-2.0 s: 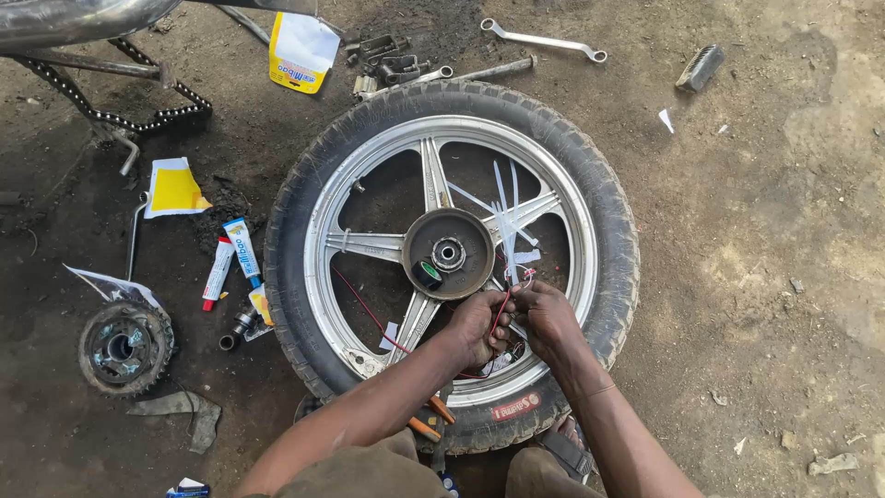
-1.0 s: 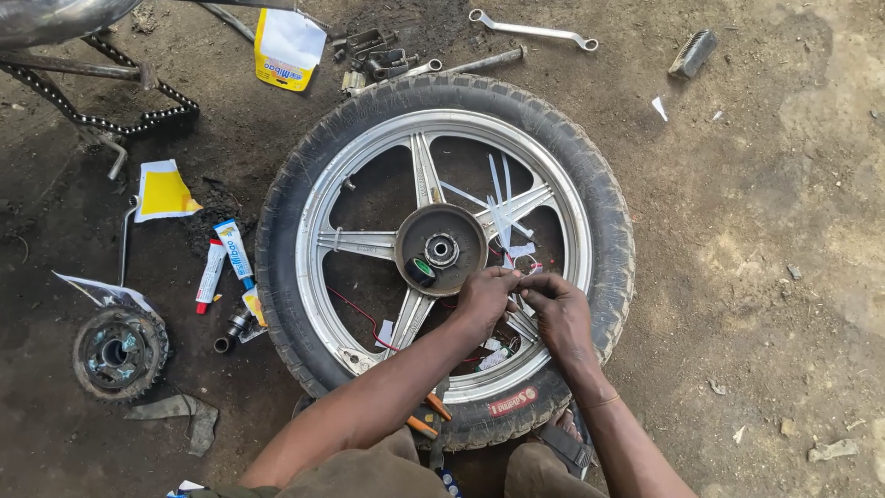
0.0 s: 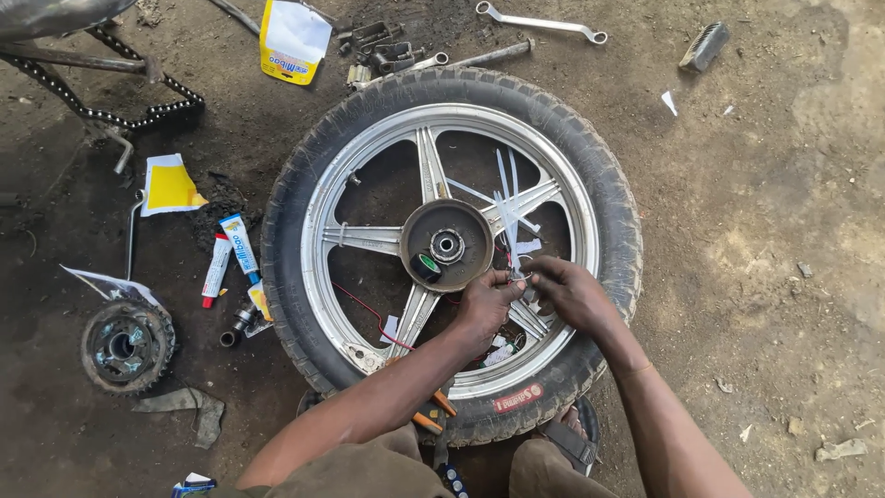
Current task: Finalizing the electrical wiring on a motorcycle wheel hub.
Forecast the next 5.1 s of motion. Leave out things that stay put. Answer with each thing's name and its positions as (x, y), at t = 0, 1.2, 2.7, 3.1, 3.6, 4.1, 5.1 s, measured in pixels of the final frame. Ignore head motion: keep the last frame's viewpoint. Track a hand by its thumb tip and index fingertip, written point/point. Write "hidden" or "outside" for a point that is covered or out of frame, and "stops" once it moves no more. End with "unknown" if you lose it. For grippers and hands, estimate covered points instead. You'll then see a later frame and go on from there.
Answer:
red and black wire with white LED modules: (523, 288) (516, 289) (506, 284) (504, 292) (501, 282) stops
left hand: (526, 278)/(518, 279) (517, 275)/(524, 279) (502, 284)/(513, 283) (499, 288)/(506, 298) (500, 289)/(506, 306) (507, 284)/(512, 295) (500, 283)/(510, 282)
right hand: (530, 278)/(518, 270) (516, 287)/(518, 299) (512, 284)/(507, 276) (509, 296)/(504, 293) (497, 277)/(498, 283) (503, 281)/(499, 279) (510, 284)/(506, 278)

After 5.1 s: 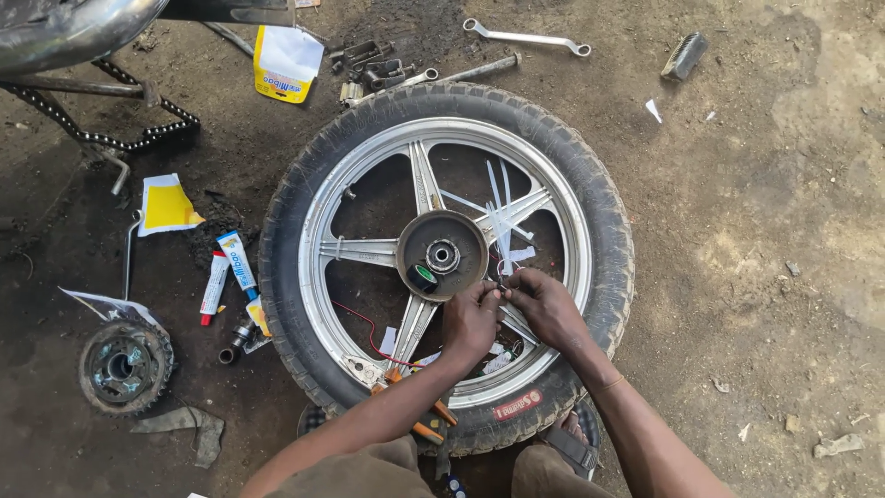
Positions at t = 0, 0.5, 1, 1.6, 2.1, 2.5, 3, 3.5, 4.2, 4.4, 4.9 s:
left hand: (495, 292)/(505, 291) (496, 291)/(509, 291) (503, 288)/(510, 293) (504, 300)/(507, 293) (513, 299)/(516, 305) (511, 298)/(508, 302) (516, 302)/(513, 311) (512, 315)/(512, 318) (502, 291)/(511, 297) (505, 293)/(513, 298) (513, 300)/(510, 295)
right hand: (505, 293)/(500, 287) (509, 291)/(506, 303) (508, 292)/(508, 292) (507, 299)/(503, 297) (512, 299)/(510, 295) (516, 297)/(514, 292) (507, 299)/(504, 295) (521, 285)/(517, 287) (512, 290)/(515, 295) (505, 291)/(512, 298) (495, 290)/(504, 295)

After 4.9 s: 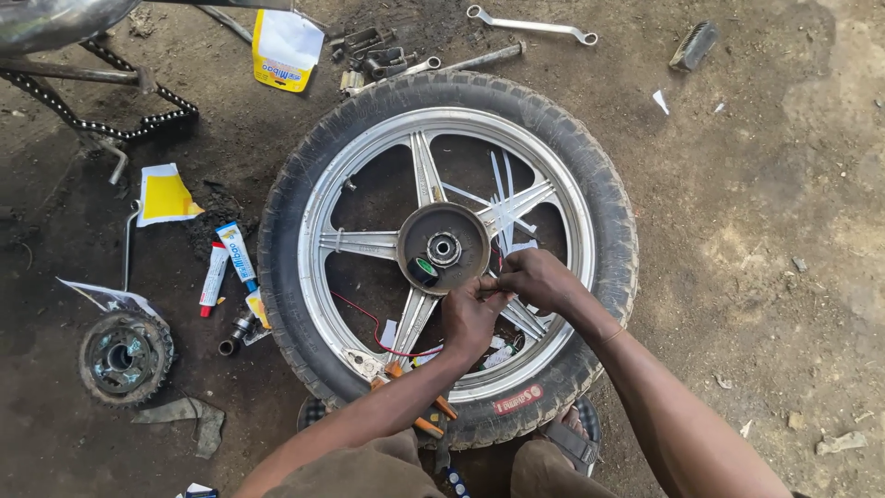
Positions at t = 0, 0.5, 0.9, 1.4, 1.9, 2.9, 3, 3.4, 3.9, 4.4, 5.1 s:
red and black wire with white LED modules: (495, 289) (505, 291) (508, 293) (507, 300) (513, 303) (507, 303) (507, 305) (507, 300) (508, 304) (506, 300) (499, 314)
right hand: (494, 283)/(503, 289) (512, 291)/(510, 287) (515, 288)/(513, 288) (506, 288)/(512, 290) (514, 289)/(509, 291) (519, 288)/(513, 297) (522, 284)/(517, 285) (508, 286)/(507, 286) (518, 285)/(515, 287) (510, 289)/(507, 288) (526, 310)/(516, 288)

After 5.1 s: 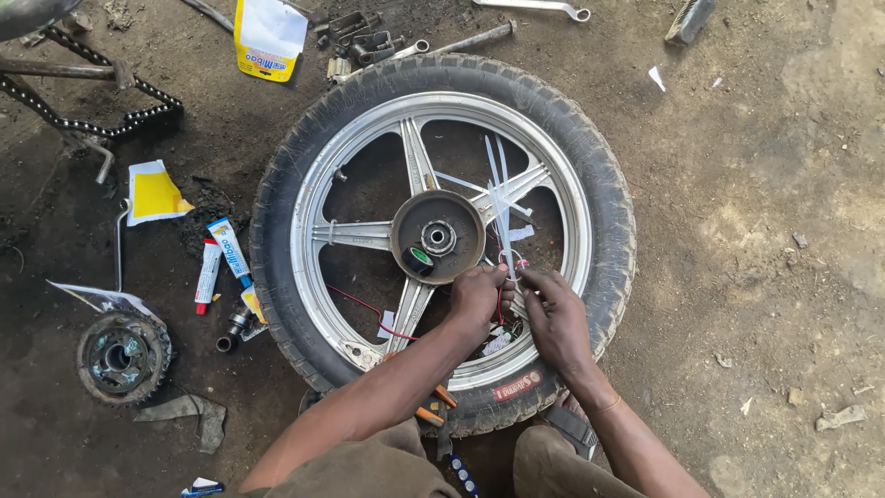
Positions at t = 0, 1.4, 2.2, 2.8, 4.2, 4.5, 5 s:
red and black wire with white LED modules: (501, 299) (430, 322) (437, 281) (437, 281) (454, 281) (452, 284) (436, 288)
left hand: (504, 266)/(506, 274) (409, 335)/(416, 333) (345, 408)/(352, 402) (241, 447)/(260, 419) (427, 313)/(432, 302) (414, 325)/(428, 315) (404, 297)/(407, 292)
right hand: (527, 293)/(517, 271) (524, 302)/(530, 274) (532, 281)/(514, 260) (432, 330)/(444, 326) (447, 334)/(448, 319) (461, 293)/(471, 294) (431, 324)/(445, 319)

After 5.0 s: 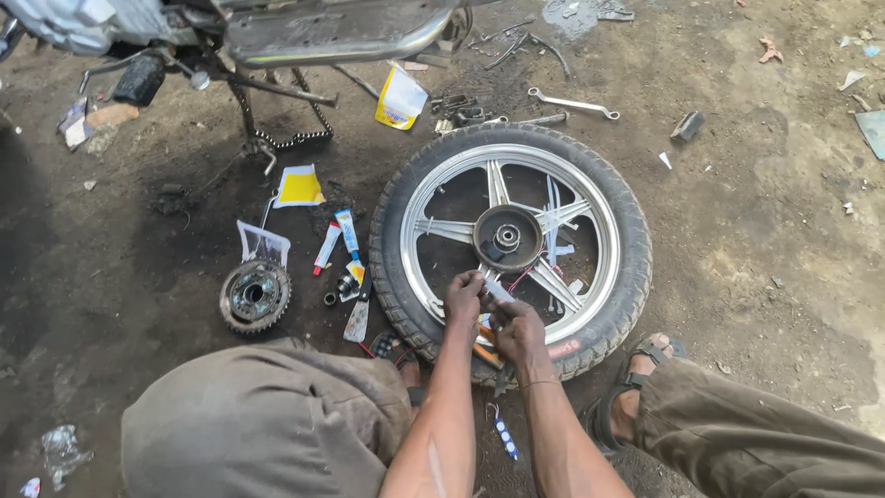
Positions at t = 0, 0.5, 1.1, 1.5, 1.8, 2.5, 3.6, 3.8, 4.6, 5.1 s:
red and black wire with white LED modules: (492, 290) (494, 270) (505, 286) (502, 290) (507, 290) (512, 289) (516, 288) stops
left hand: (481, 276)/(482, 275) (497, 266)/(496, 253) (509, 276)/(495, 270) (499, 277)/(500, 279) (502, 280)/(504, 279) (509, 279)/(512, 280) (514, 277)/(516, 278) stops
right hand: (497, 301)/(507, 300) (497, 264)/(497, 258) (519, 272)/(523, 269) (509, 286)/(511, 282) (509, 283)/(511, 279) (517, 284)/(519, 282) (518, 280)/(520, 280) (521, 278)/(521, 279) stops

